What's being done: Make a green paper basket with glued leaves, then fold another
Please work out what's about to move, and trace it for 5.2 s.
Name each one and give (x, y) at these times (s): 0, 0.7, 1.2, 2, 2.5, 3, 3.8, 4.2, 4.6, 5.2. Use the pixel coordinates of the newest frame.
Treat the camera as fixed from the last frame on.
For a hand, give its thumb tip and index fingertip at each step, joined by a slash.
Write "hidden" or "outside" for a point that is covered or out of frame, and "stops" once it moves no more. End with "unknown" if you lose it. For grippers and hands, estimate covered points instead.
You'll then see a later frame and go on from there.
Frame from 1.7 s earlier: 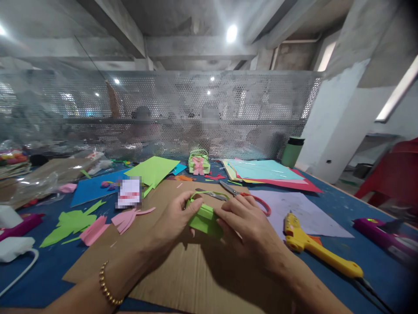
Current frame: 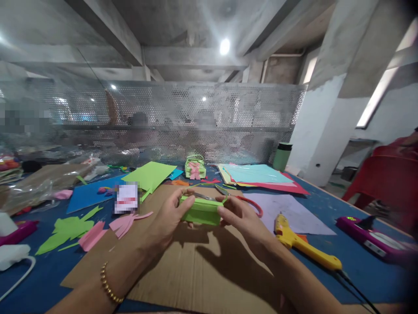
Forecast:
green paper basket: (202, 211) (206, 206) (204, 203) (204, 204) (204, 202) (208, 213) (210, 205) (215, 196) (208, 201) (210, 205)
left hand: (197, 196)/(196, 192) (198, 201)/(201, 196) (190, 198)/(194, 192) (191, 198)/(196, 192) (192, 198)/(198, 193) (199, 199)/(207, 199) (204, 216)/(200, 186) (198, 201)/(195, 200) (198, 199)/(195, 200) (199, 200)/(200, 206)
right hand: (217, 207)/(215, 204) (218, 216)/(216, 198) (227, 213)/(217, 200) (229, 204)/(221, 207) (221, 212)/(219, 197) (216, 223)/(215, 192) (216, 217)/(218, 190) (225, 205)/(220, 190) (218, 209)/(212, 199) (218, 205)/(209, 201)

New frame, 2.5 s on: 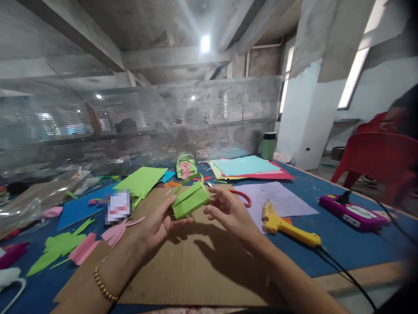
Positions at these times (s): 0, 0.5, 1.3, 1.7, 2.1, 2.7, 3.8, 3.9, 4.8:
green paper basket: (191, 200) (195, 209) (197, 201) (199, 193) (192, 198) (194, 202) (193, 202) stops
left hand: (180, 197)/(187, 191) (184, 197)/(194, 197) (190, 213)/(186, 185) (180, 200)/(179, 199) (181, 197)/(181, 199) (182, 198)/(185, 204) (177, 196)/(180, 203) (175, 194)/(177, 199) (179, 195)/(177, 201)
right hand: (206, 206)/(204, 192) (203, 218)/(198, 188) (202, 212)/(204, 186) (208, 199)/(205, 186) (201, 204)/(198, 195) (202, 200)/(195, 198) (207, 193)/(201, 198) (211, 191)/(209, 197) (208, 198)/(214, 205)

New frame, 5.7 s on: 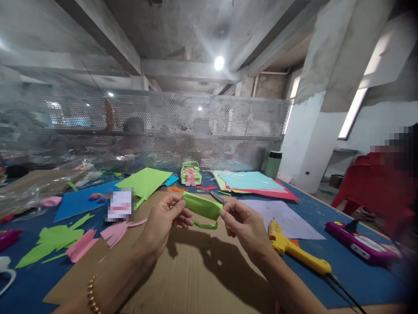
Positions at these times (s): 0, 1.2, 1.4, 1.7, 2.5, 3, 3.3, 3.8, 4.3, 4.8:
green paper basket: (202, 207) (201, 209) (202, 204) (204, 199) (209, 203) (205, 203) (206, 201) (202, 197) (201, 203) (202, 207)
left hand: (192, 200)/(184, 205) (189, 196)/(181, 206) (188, 194)/(181, 202) (192, 199)/(186, 205) (197, 205)/(187, 208) (201, 210)/(187, 191) (198, 206)/(187, 190) (194, 205)/(194, 198) (197, 211)/(194, 199) (195, 202)/(200, 201)
right hand: (219, 209)/(224, 216) (218, 215)/(223, 222) (224, 207)/(225, 216) (225, 206)/(222, 199) (222, 209)/(224, 199) (221, 213)/(221, 201) (223, 212)/(222, 200) (222, 210)/(221, 195) (221, 214)/(215, 202) (218, 217)/(214, 218)

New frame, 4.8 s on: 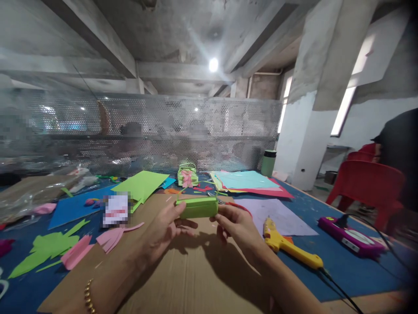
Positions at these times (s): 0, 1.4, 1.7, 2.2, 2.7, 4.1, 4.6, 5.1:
green paper basket: (197, 208) (194, 209) (194, 212) (197, 217) stops
left hand: (189, 203)/(195, 202) (186, 207)/(188, 205) (185, 208)/(186, 205) (187, 211)/(189, 207) (187, 212)/(190, 208) (184, 211)/(185, 208) (186, 211)/(187, 208) (188, 214)/(188, 209)
right hand: (212, 217)/(209, 218) (214, 209)/(208, 206) (220, 208)/(212, 206) (212, 218)/(204, 214) (211, 221)/(205, 218) (212, 216)/(212, 218) (211, 220)/(214, 219) (209, 222)/(214, 220)

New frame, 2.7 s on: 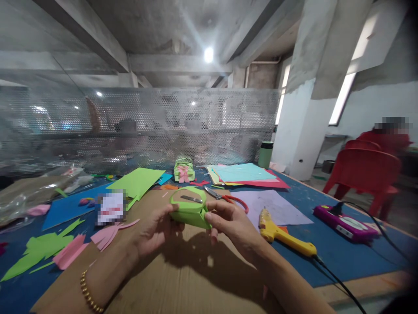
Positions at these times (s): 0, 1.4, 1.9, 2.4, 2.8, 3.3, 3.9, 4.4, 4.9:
green paper basket: (190, 213) (189, 210) (189, 211) (189, 211) (187, 207) (176, 196) (184, 202) (193, 196) (194, 194)
left hand: (180, 207)/(184, 203) (178, 206)/(180, 203) (179, 206)/(181, 203) (182, 209)/(181, 204) (175, 202)/(176, 200) (167, 193)/(167, 191) (165, 183)/(177, 193) (169, 188)/(176, 197) (174, 195)/(179, 204)
right hand: (203, 215)/(199, 212) (204, 210)/(206, 211) (203, 214)/(207, 212) (202, 216)/(208, 214) (206, 203)/(208, 209) (202, 190)/(204, 189) (193, 196)/(188, 194) (202, 190)/(196, 189) (207, 189)/(201, 186)

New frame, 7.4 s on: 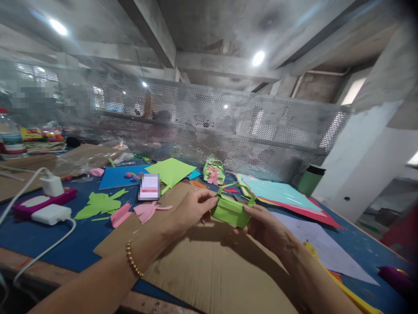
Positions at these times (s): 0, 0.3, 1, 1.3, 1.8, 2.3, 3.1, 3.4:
left hand: (221, 199)/(217, 206) (220, 200)/(217, 206) (225, 198)/(224, 209) (225, 200)/(226, 207) (223, 204)/(223, 207) (222, 203)/(217, 205) (224, 200)/(214, 207) (224, 200)/(213, 206)

